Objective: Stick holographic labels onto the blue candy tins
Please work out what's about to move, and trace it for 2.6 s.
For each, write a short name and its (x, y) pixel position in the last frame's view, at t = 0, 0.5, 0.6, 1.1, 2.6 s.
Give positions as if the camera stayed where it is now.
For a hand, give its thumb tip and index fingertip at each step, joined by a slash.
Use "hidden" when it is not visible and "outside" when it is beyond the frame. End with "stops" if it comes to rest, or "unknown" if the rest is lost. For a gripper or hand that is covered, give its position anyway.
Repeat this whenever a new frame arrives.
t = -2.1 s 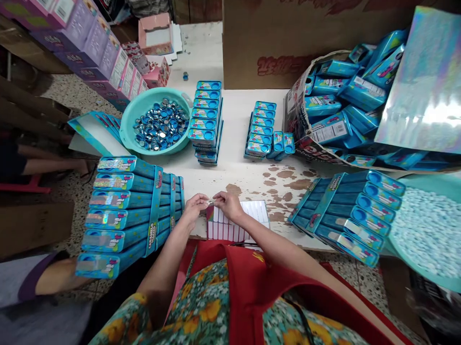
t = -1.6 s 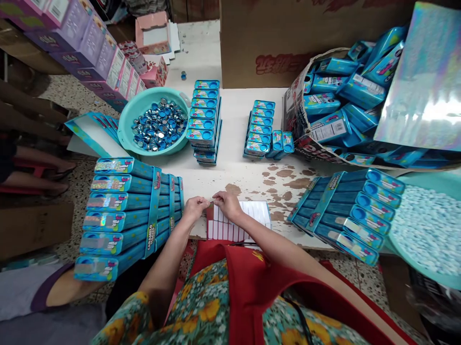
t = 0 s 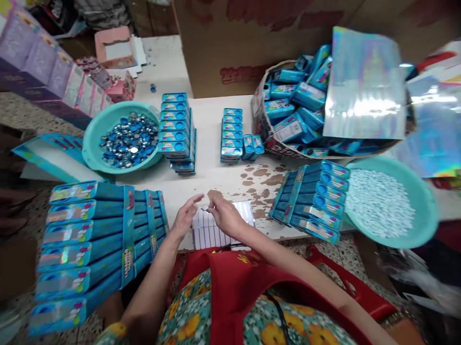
small holographic label: (205, 204) (302, 198) (314, 198) (327, 200) (315, 199)
left hand: (200, 205)/(203, 199) (310, 199)/(309, 196) (330, 199)/(325, 197) (368, 203)/(353, 199) (241, 216)/(234, 210)
right hand: (211, 209)/(210, 210) (337, 208)/(333, 211) (357, 211)/(354, 212) (366, 204)/(357, 208) (254, 234)/(253, 229)

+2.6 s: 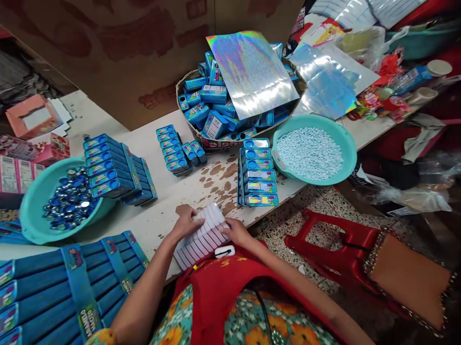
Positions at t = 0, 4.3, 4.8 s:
left hand: (204, 220)/(200, 216) (407, 224)/(352, 192) (433, 244)/(397, 209)

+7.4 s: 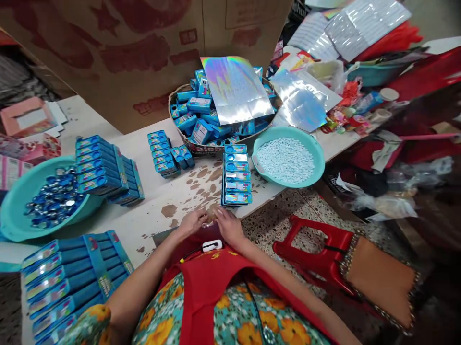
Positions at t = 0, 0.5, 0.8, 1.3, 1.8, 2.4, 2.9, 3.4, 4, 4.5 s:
full holographic label sheet: (191, 238) (192, 234) (194, 222) (194, 222) (194, 222) (184, 234) (187, 223) (187, 223) (183, 231) (190, 232)
small holographic label: hidden (217, 218) (227, 203) (231, 163) stops
small holographic label: hidden hidden hidden hidden hidden hidden (219, 203) (232, 154) stops
left hand: (208, 216)/(208, 221) (208, 213)/(210, 215) (222, 208)/(224, 208) (224, 162)/(224, 159) (218, 195)/(218, 189) (205, 216)/(205, 222) (216, 203)/(217, 211) (225, 156)/(224, 154) (198, 222)/(196, 228) (198, 219)/(196, 224)
right hand: (218, 219)/(212, 210) (222, 228)/(223, 229) (229, 204)/(229, 206) (238, 161)/(241, 162) (254, 167)/(255, 160) (213, 231)/(207, 222) (225, 198)/(224, 200) (237, 153)/(242, 153) (204, 225)/(199, 214) (210, 229)/(210, 228)

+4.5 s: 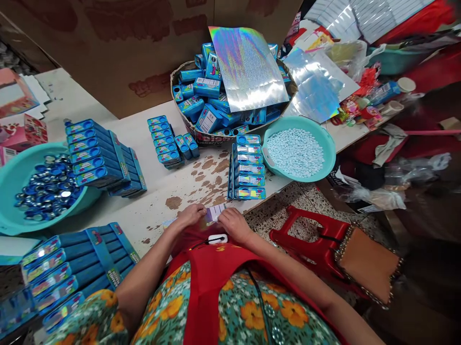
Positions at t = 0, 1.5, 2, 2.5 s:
bundle of six blue candy tins: (249, 167) (249, 167) (192, 188) (151, 204)
small holographic label: (249, 169) (249, 169) (191, 189) (150, 206)
small holographic label: (248, 158) (248, 158) (188, 175) (152, 197)
small holographic label: (247, 149) (247, 149) (187, 165) (153, 188)
small holographic label: (210, 215) (247, 138) (184, 153) (153, 179)
left hand: (206, 212)/(203, 217) (234, 142)/(229, 139) (171, 173)/(195, 170) (152, 194)/(145, 188)

